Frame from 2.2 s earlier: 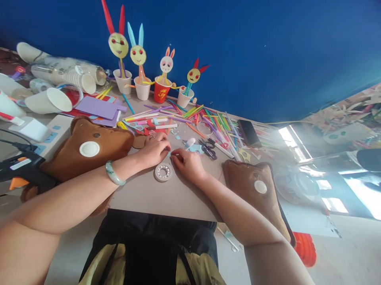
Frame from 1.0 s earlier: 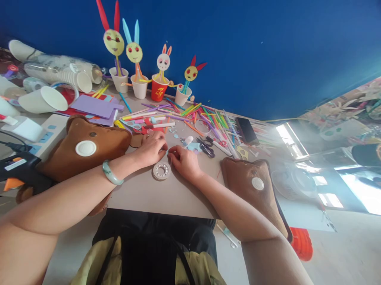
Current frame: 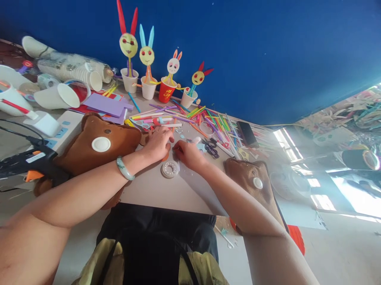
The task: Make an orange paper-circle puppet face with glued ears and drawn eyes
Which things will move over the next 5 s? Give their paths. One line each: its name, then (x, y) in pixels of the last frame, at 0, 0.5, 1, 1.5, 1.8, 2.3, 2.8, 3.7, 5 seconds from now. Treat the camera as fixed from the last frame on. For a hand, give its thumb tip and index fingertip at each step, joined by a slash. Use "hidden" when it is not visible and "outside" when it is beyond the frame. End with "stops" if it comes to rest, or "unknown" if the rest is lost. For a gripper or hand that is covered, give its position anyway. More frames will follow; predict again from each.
orange paper circle: (165, 158) (165, 158) (165, 158) (165, 158) (165, 158) (165, 158) (165, 158) (165, 158) (157, 150)
small light-blue paper circle: (176, 148) (177, 146) (178, 143) (178, 143) (177, 143) (182, 141) (181, 141) (178, 141) (161, 151)
left hand: (165, 144)/(171, 143) (164, 142)/(171, 140) (173, 145)/(174, 143) (174, 144)/(174, 142) (173, 143)/(173, 144) (172, 135)/(171, 141) (174, 137)/(172, 144) (163, 128)/(165, 133) (148, 164)/(158, 163)
right hand: (177, 150)/(173, 150) (178, 150)/(175, 152) (182, 143)/(180, 143) (182, 142)/(180, 143) (181, 143)/(180, 143) (183, 138)/(184, 144) (181, 139)/(184, 145) (179, 141)/(181, 146) (164, 152)/(166, 154)

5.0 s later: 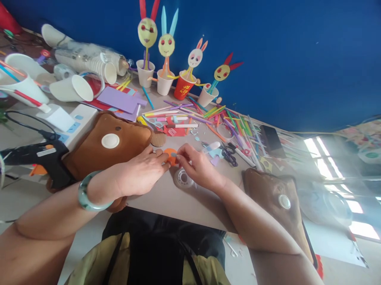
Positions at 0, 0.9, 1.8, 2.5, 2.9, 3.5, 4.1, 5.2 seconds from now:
small light-blue paper circle: (174, 155) (178, 149) (197, 132) (197, 135) (191, 138) (192, 139) (171, 150) (170, 153)
left hand: (158, 168)/(169, 167) (161, 178)/(166, 166) (162, 179)/(169, 168) (160, 179)/(168, 166) stops
right hand: (178, 156)/(179, 159) (180, 148)/(182, 152) (199, 132)/(202, 139) (200, 138)/(203, 143) (193, 139)/(196, 146) (193, 139)/(196, 146) (173, 150)/(175, 154) (176, 152)/(175, 155)

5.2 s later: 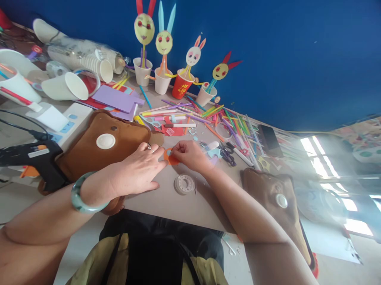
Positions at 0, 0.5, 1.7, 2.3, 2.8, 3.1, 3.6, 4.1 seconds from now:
left hand: (158, 178)/(161, 168) (158, 179)/(164, 168) (159, 179)/(168, 167) (158, 178)/(169, 167) (158, 175)/(166, 168) (161, 171)/(166, 166) (160, 153)/(162, 158) (157, 151)/(162, 154)
right hand: (174, 152)/(173, 156) (173, 154)/(175, 156) (175, 153)/(173, 154) (179, 158)/(168, 153) (182, 159)/(169, 154) (183, 159)/(170, 154) (185, 161)/(172, 156) (206, 142)/(195, 135)

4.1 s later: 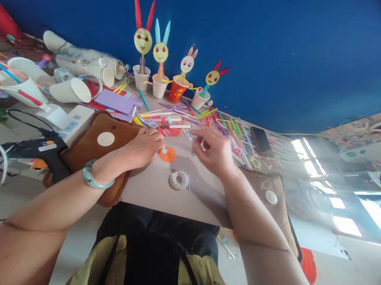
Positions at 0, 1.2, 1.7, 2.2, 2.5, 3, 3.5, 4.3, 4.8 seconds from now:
small light-blue paper circle: (190, 139) (190, 139) (190, 139) (187, 136) (187, 135) (188, 131) (197, 133) (199, 128) (199, 133)
left hand: (153, 149)/(158, 152) (175, 136)/(179, 139) (176, 131)/(180, 136) (176, 133)/(181, 136) (176, 135)/(181, 138) (180, 135)/(184, 136) (196, 135)/(193, 134) (196, 127)/(192, 130) (199, 129)/(193, 137)
right hand: (197, 140)/(187, 134) (194, 138)/(193, 138) (189, 138)/(189, 138) (190, 136)/(188, 134) (188, 136)/(189, 137) (201, 128)/(202, 128) (195, 135)/(199, 122) (198, 132)/(199, 128) (200, 140)/(194, 140)

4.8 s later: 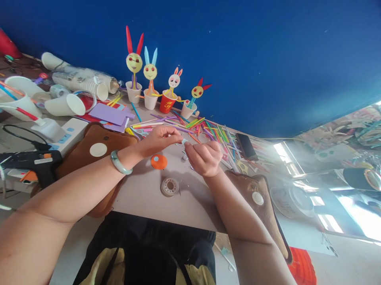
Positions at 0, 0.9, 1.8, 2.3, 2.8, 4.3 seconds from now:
small light-blue paper circle: (184, 141) (178, 137) (176, 142) (177, 139) (179, 139) (176, 165)
left hand: (184, 137)/(180, 144) (176, 135)/(172, 141) (175, 129)/(174, 141) (175, 135)/(171, 142) (176, 136)/(172, 142) (164, 169)/(162, 172)
right hand: (187, 147)/(181, 147) (178, 149)/(180, 153) (180, 140)/(180, 146) (180, 141)/(178, 144) (179, 141)/(180, 145) (185, 166)/(189, 169)

